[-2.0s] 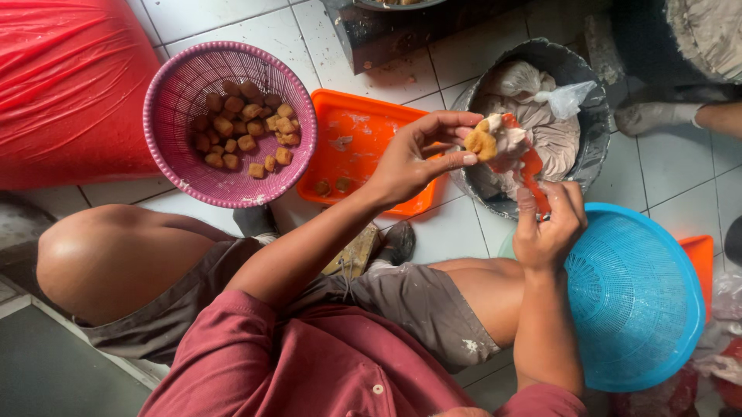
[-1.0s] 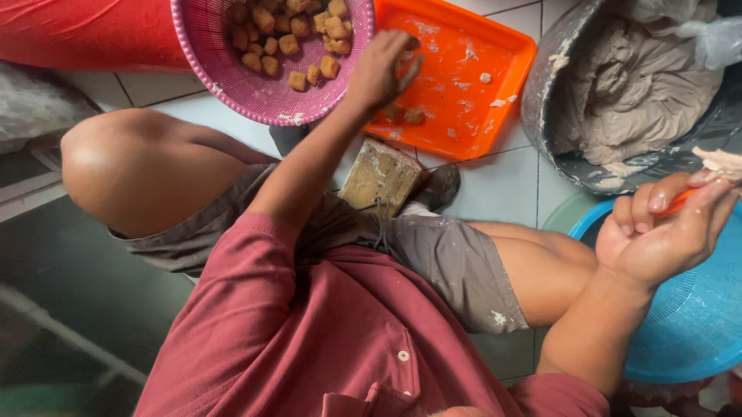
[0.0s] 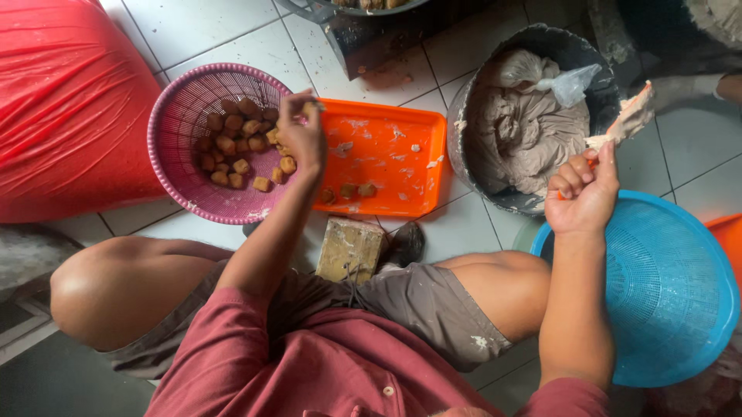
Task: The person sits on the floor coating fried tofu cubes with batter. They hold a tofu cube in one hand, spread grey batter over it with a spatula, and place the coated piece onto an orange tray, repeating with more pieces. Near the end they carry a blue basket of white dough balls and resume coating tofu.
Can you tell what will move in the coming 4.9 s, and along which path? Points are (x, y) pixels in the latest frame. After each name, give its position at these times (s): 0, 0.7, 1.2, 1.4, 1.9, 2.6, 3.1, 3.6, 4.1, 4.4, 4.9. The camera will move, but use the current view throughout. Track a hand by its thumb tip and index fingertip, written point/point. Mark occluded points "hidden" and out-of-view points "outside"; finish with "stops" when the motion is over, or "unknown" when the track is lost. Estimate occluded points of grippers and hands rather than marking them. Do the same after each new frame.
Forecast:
orange spatula: (614, 133) (577, 119) (525, 127) (517, 120) (531, 145) (648, 150) (521, 170) (509, 163) (589, 125) (561, 123) (537, 118)
fried tofu cube: (308, 110) (515, 161) (484, 113) (499, 131) (476, 114) (369, 162) (334, 178) stops
fried tofu cube: hidden hidden hidden hidden hidden hidden hidden hidden hidden (379, 127) (497, 162)
left hand: (310, 99)/(313, 97) (507, 159)/(518, 156) (483, 108)/(487, 102) (496, 145)/(504, 98) (482, 125)/(486, 92) (357, 166)/(340, 142) (287, 183)/(268, 163) (290, 180)/(278, 178) (270, 144)/(266, 143) (379, 125)/(375, 104) (476, 172)/(481, 143)
right hand: (612, 148)/(592, 161) (530, 165)/(527, 167) (527, 165)/(493, 171) (524, 164)/(504, 162) (532, 174)/(542, 168) (646, 172)/(616, 176) (530, 180)/(530, 185) (520, 164)/(508, 169) (577, 156)/(572, 157) (528, 161)/(531, 173) (501, 171)/(497, 169)

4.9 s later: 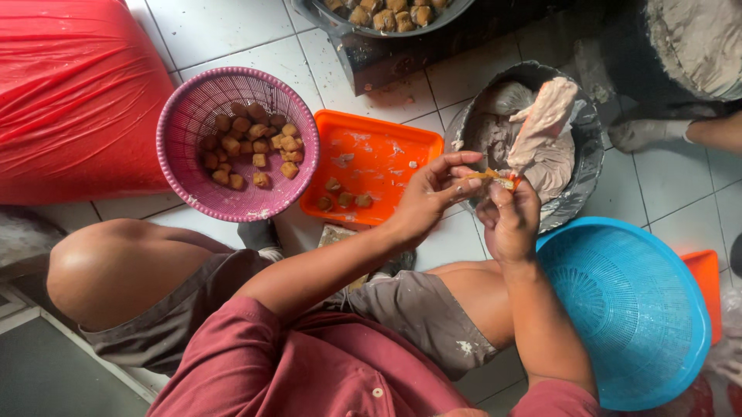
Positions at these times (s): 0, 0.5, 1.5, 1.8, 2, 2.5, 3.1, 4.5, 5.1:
orange spatula: (531, 137) (518, 142) (484, 163) (494, 156) (502, 159) (610, 162) (499, 179) (521, 141) (535, 144)
fried tofu cube: (493, 177) (472, 182) (435, 139) (372, 119) (339, 185) (344, 170) stops
fried tofu cube: hidden hidden hidden hidden hidden hidden hidden (470, 177) (476, 196)
left hand: (474, 183)/(479, 157) (453, 180)/(464, 183) (440, 153)/(438, 132) (371, 125)/(378, 123) (349, 171)/(350, 173) (283, 151)/(269, 138) (281, 194)/(274, 194) (456, 175)/(480, 163) (453, 188)/(462, 182)
right hand: (497, 184)/(493, 182) (481, 190)/(483, 183) (492, 190)/(504, 179) (504, 192)/(500, 189) (511, 198)/(502, 187) (619, 189)/(590, 187) (500, 179)/(492, 181) (477, 194)/(477, 189) (499, 201)/(493, 199)

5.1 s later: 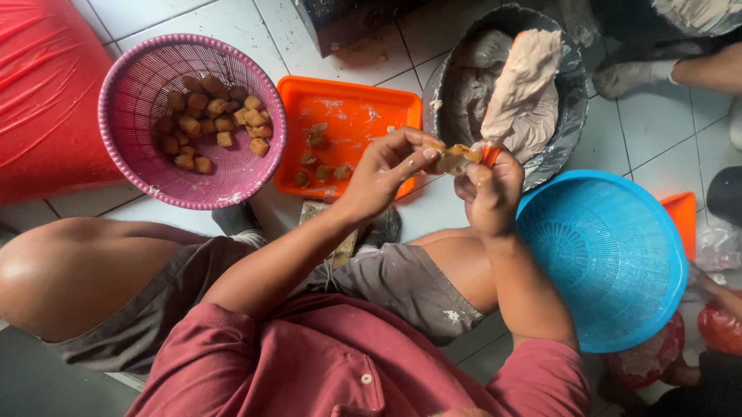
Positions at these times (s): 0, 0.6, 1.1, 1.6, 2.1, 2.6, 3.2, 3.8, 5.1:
orange spatula: (514, 98) (462, 118) (472, 115) (467, 119) (604, 110) (500, 163) (481, 147) (543, 84) (445, 124)
fried tofu cube: (454, 159) (406, 101) (444, 102) (354, 62) (304, 142) stops
fried tofu cube: hidden hidden hidden hidden hidden hidden (254, 161) (311, 93) (418, 99)
left hand: (428, 153)/(438, 146) (408, 99)/(408, 102) (410, 133)/(425, 85) (361, 84)/(350, 64) (317, 123)/(319, 119) (256, 156)/(208, 128) (259, 153)/(248, 144) (319, 90)/(310, 80) (396, 111)/(401, 104)
right hand: (477, 163)/(471, 162) (471, 155)/(447, 165) (478, 147)/(475, 136) (480, 156)/(486, 153) (609, 150)/(569, 156) (505, 171)/(501, 174) (490, 154)/(479, 156) (530, 129)/(523, 137) (459, 154)/(448, 148)

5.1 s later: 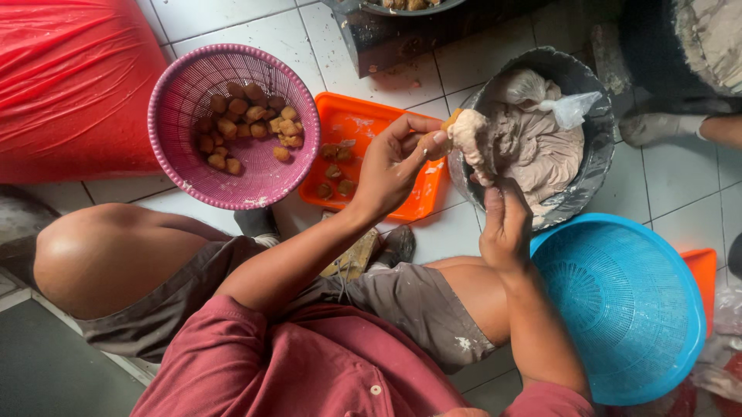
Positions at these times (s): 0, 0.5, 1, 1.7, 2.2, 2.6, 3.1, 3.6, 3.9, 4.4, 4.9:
orange spatula: (482, 156) (499, 161) (465, 164) (556, 153) (558, 157) (546, 146) (518, 149) (542, 150) (522, 163) (508, 165) (501, 179)
fried tofu cube: (459, 130) (450, 139) (425, 137) (342, 170) (376, 122) stops
fried tofu cube: hidden hidden hidden hidden hidden (270, 129) (484, 188) (490, 203) (470, 158) (489, 166) (458, 145)
left hand: (437, 139)/(442, 132) (445, 165)/(439, 119) (424, 151)/(424, 120) (353, 151)/(351, 149) (270, 123)/(259, 121) (282, 119)/(264, 111) (468, 207)/(480, 173) (470, 208)/(476, 179) (462, 155)/(464, 156) (471, 189)/(483, 144) (463, 166)/(457, 130)
right hand: (493, 188)/(481, 180) (505, 190)/(518, 184) (478, 196)/(471, 188) (552, 196)/(525, 201) (553, 195)/(527, 208) (524, 189)/(512, 196) (476, 198)/(482, 196) (506, 200)/(497, 202) (511, 199)/(489, 207) (521, 197)/(510, 186) (513, 202)/(523, 202)

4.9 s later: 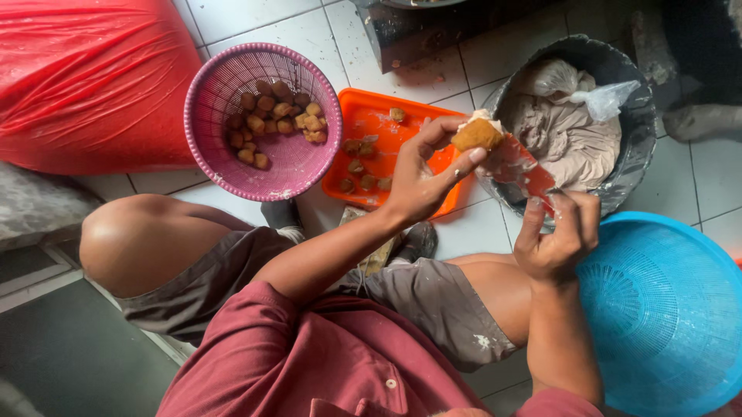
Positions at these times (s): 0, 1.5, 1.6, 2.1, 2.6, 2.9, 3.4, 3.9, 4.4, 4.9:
orange spatula: (524, 171) (661, 175) (604, 178) (528, 169) (550, 166) (619, 187) (643, 149) (628, 138) (581, 141) (563, 141)
fried tofu cube: (477, 136) (361, 161) stops
fried tofu cube: hidden hidden hidden hidden hidden hidden hidden (470, 132) (524, 187) (513, 192)
left hand: (483, 157)/(477, 122) (367, 131)/(364, 106) (324, 113)/(321, 90) (313, 168)/(308, 157) (286, 139)/(276, 123) (287, 135)/(256, 109) (293, 127)/(284, 113) (461, 141)/(464, 118) (522, 194)/(529, 182) (506, 188)/(509, 174)
right hand: (536, 195)/(547, 195) (659, 200)/(633, 195) (607, 200)/(590, 200) (530, 168)/(524, 170) (552, 191)/(541, 184) (623, 193)/(610, 192) (623, 192)/(607, 190) (575, 178)/(581, 175) (535, 192)/(535, 184) (514, 201)/(529, 194)

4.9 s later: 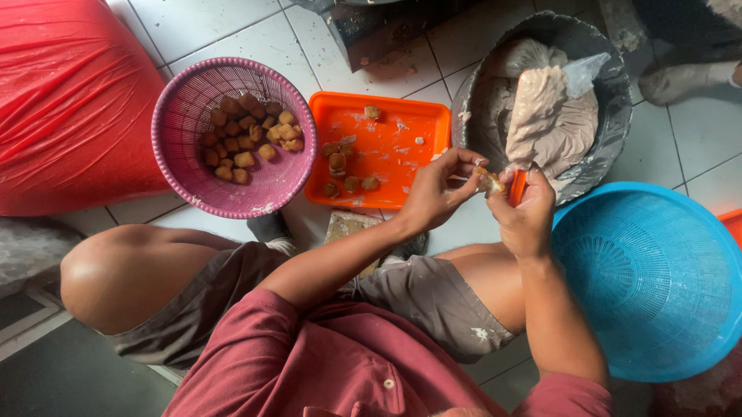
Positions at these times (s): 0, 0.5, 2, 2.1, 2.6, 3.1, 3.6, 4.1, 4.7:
orange spatula: (530, 125) (540, 122) (502, 134) (521, 130) (626, 131) (522, 159) (517, 142) (600, 108) (548, 120)
fried tofu cube: (488, 180) (471, 190) (397, 122) (375, 148) (349, 165) (326, 179) stops
fried tofu cube: hidden hidden hidden hidden hidden hidden hidden (276, 120) (480, 177)
left hand: (480, 178)/(482, 163) (481, 198)/(488, 190) (413, 142)/(399, 115) (395, 162)/(377, 140) (343, 136)/(335, 121) (279, 179)/(247, 158) (276, 170)/(260, 174) (278, 115)/(270, 107) (484, 170)/(481, 171)
right hand: (489, 190)/(502, 180) (495, 185)/(510, 175) (515, 175)/(507, 176) (531, 176)/(516, 182) (623, 165)/(599, 166) (523, 160)/(516, 165) (528, 151)/(514, 150) (585, 149)/(581, 146) (503, 175)/(510, 169)

